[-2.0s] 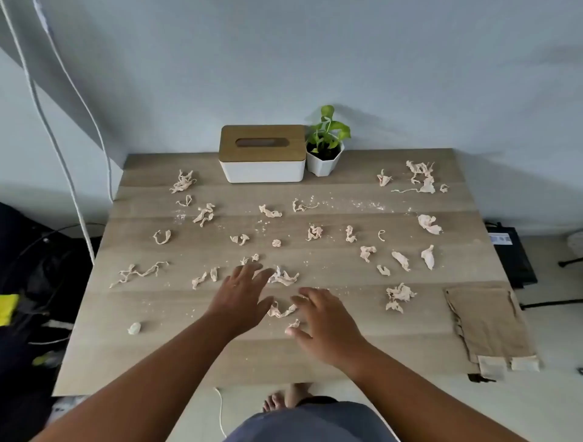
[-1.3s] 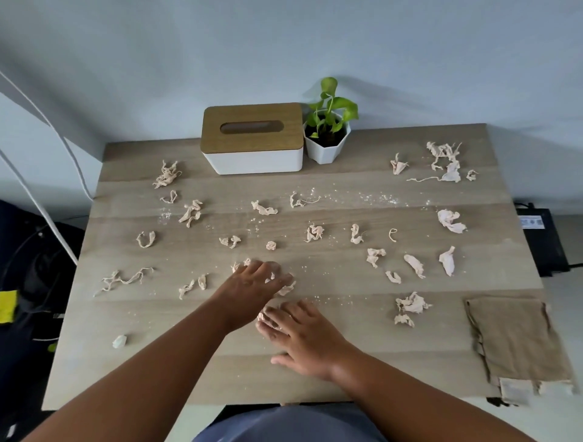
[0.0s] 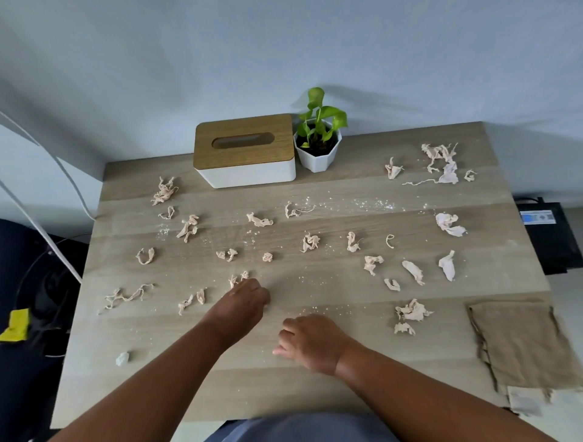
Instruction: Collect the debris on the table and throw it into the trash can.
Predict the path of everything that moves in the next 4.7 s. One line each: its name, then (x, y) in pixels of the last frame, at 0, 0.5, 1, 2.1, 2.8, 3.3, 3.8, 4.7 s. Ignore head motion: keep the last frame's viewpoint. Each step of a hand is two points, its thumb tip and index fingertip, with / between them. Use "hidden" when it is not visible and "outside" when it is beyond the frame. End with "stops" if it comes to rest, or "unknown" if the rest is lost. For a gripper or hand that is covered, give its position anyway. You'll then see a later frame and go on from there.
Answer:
ragged tissue clump: (413, 312) (413, 312) (413, 312) (413, 312) (401, 326) (407, 318) (417, 312) hidden
left hand: (263, 293)/(265, 298) (252, 308)/(267, 301) (282, 301)/(281, 309) (377, 287)/(362, 261) (394, 280)/(379, 263) (353, 286)/(365, 277) (313, 284)/(340, 272) (316, 262)/(306, 246)
right hand: (277, 351)/(295, 344) (318, 334)/(321, 323) (357, 350)/(375, 359) (400, 338)/(418, 309) (412, 325)/(412, 322) (426, 325)/(419, 326) (439, 330)/(422, 315) (439, 325)/(424, 302)

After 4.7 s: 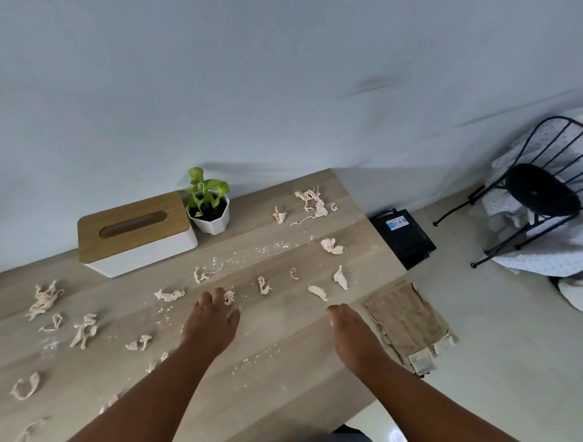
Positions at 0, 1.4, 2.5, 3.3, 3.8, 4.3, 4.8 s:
left hand: (235, 315)/(222, 304) (233, 302)/(241, 302) (269, 289)/(258, 281) (269, 310)/(267, 312) (280, 296)/(278, 302) (291, 279)/(286, 279) (295, 274)/(291, 277)
right hand: (346, 328)/(332, 314) (343, 311)/(329, 296) (333, 282)/(342, 276) (346, 306)/(334, 288) (353, 287)/(346, 281) (343, 251)/(346, 246) (328, 253)/(328, 242)

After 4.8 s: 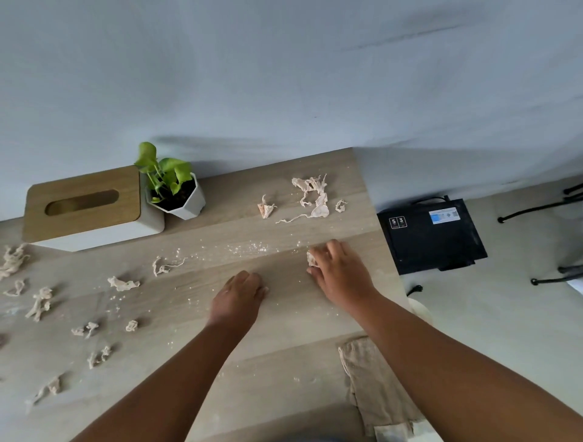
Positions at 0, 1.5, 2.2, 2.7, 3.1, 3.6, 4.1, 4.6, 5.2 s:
large stringy tissue clump: (312, 195) (312, 195) (294, 195) (307, 199) (301, 212) (301, 249) hidden hidden hidden
left hand: (264, 289)/(258, 291) (265, 210)/(252, 222) (272, 202)/(263, 203) (259, 213)/(254, 213) (250, 232)/(253, 230) (232, 270)/(227, 286) (191, 319)/(202, 322) (231, 288)/(221, 301) (243, 271)/(237, 278)
right hand: (313, 270)/(317, 254) (293, 221)/(319, 180) (298, 192)/(305, 194) (302, 201)/(313, 204) (294, 216)/(303, 214) (305, 247)/(312, 260) (297, 315)/(288, 313) (319, 262)/(327, 263) (341, 213)/(346, 216)

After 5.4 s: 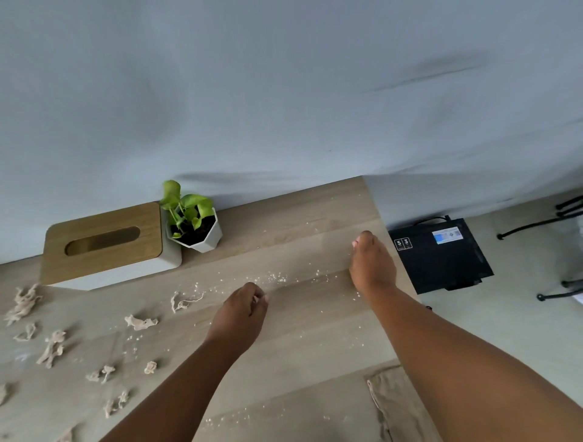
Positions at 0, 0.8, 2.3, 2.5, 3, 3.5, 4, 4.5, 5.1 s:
crumpled tissue clump: hidden hidden hidden hidden hidden hidden outside (458, 386) (436, 364)
large stringy tissue clump: hidden hidden hidden hidden hidden hidden (519, 439) (470, 400) (433, 369)
left hand: (263, 297)/(261, 304) (220, 374)/(224, 389) outside outside outside outside outside (451, 386)/(454, 373) (433, 365)/(430, 357)
right hand: (360, 245)/(362, 247) (316, 388)/(328, 420) outside outside outside outside (547, 428)/outside (490, 395)/(499, 393) (456, 370)/(457, 364)

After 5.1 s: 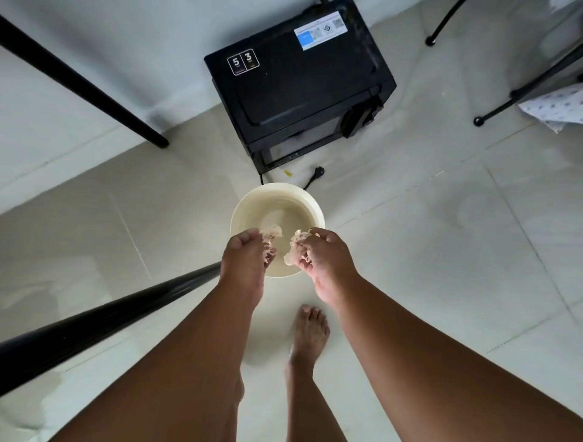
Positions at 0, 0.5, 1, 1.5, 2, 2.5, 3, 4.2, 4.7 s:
large stringy tissue clump: (297, 248) (285, 226) (285, 226) (285, 226) hidden hidden hidden hidden hidden
left hand: (263, 245)/(260, 232) (254, 247)/(245, 228) (255, 239)/(251, 223) (150, 273)/(163, 243) unknown
right hand: (299, 242)/(303, 234) (308, 239)/(312, 226) (318, 237)/(317, 225) (330, 264)/(315, 234) unknown

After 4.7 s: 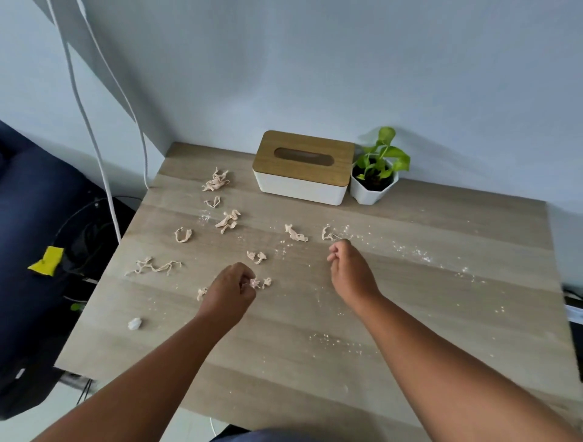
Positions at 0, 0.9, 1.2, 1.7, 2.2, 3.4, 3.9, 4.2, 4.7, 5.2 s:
stringy tissue scrap: (329, 233) (326, 233) (328, 236) (321, 259) hidden hidden hidden hidden hidden hidden
elongated tissue scrap: (295, 234) (295, 234) (295, 234) (295, 234) (295, 234) (295, 230) (285, 255) hidden hidden hidden
left hand: (247, 289)/(253, 282) (276, 286)/(255, 277) (267, 279)/(262, 278) (252, 277)/(250, 286) (235, 266)/(238, 272) (255, 247)/(249, 246) (239, 250)/(227, 258) (226, 268)/(210, 282) (161, 295)/(162, 306) (129, 329)/(114, 330)
right hand: (339, 258)/(333, 254) (326, 240)/(331, 239) (334, 244)/(333, 240) (334, 253)/(333, 262) (325, 258)/(320, 250) (308, 242)/(307, 239) (289, 253)/(295, 261) (282, 261)/(293, 276) (274, 286)/(262, 279) (208, 285)/(233, 290)

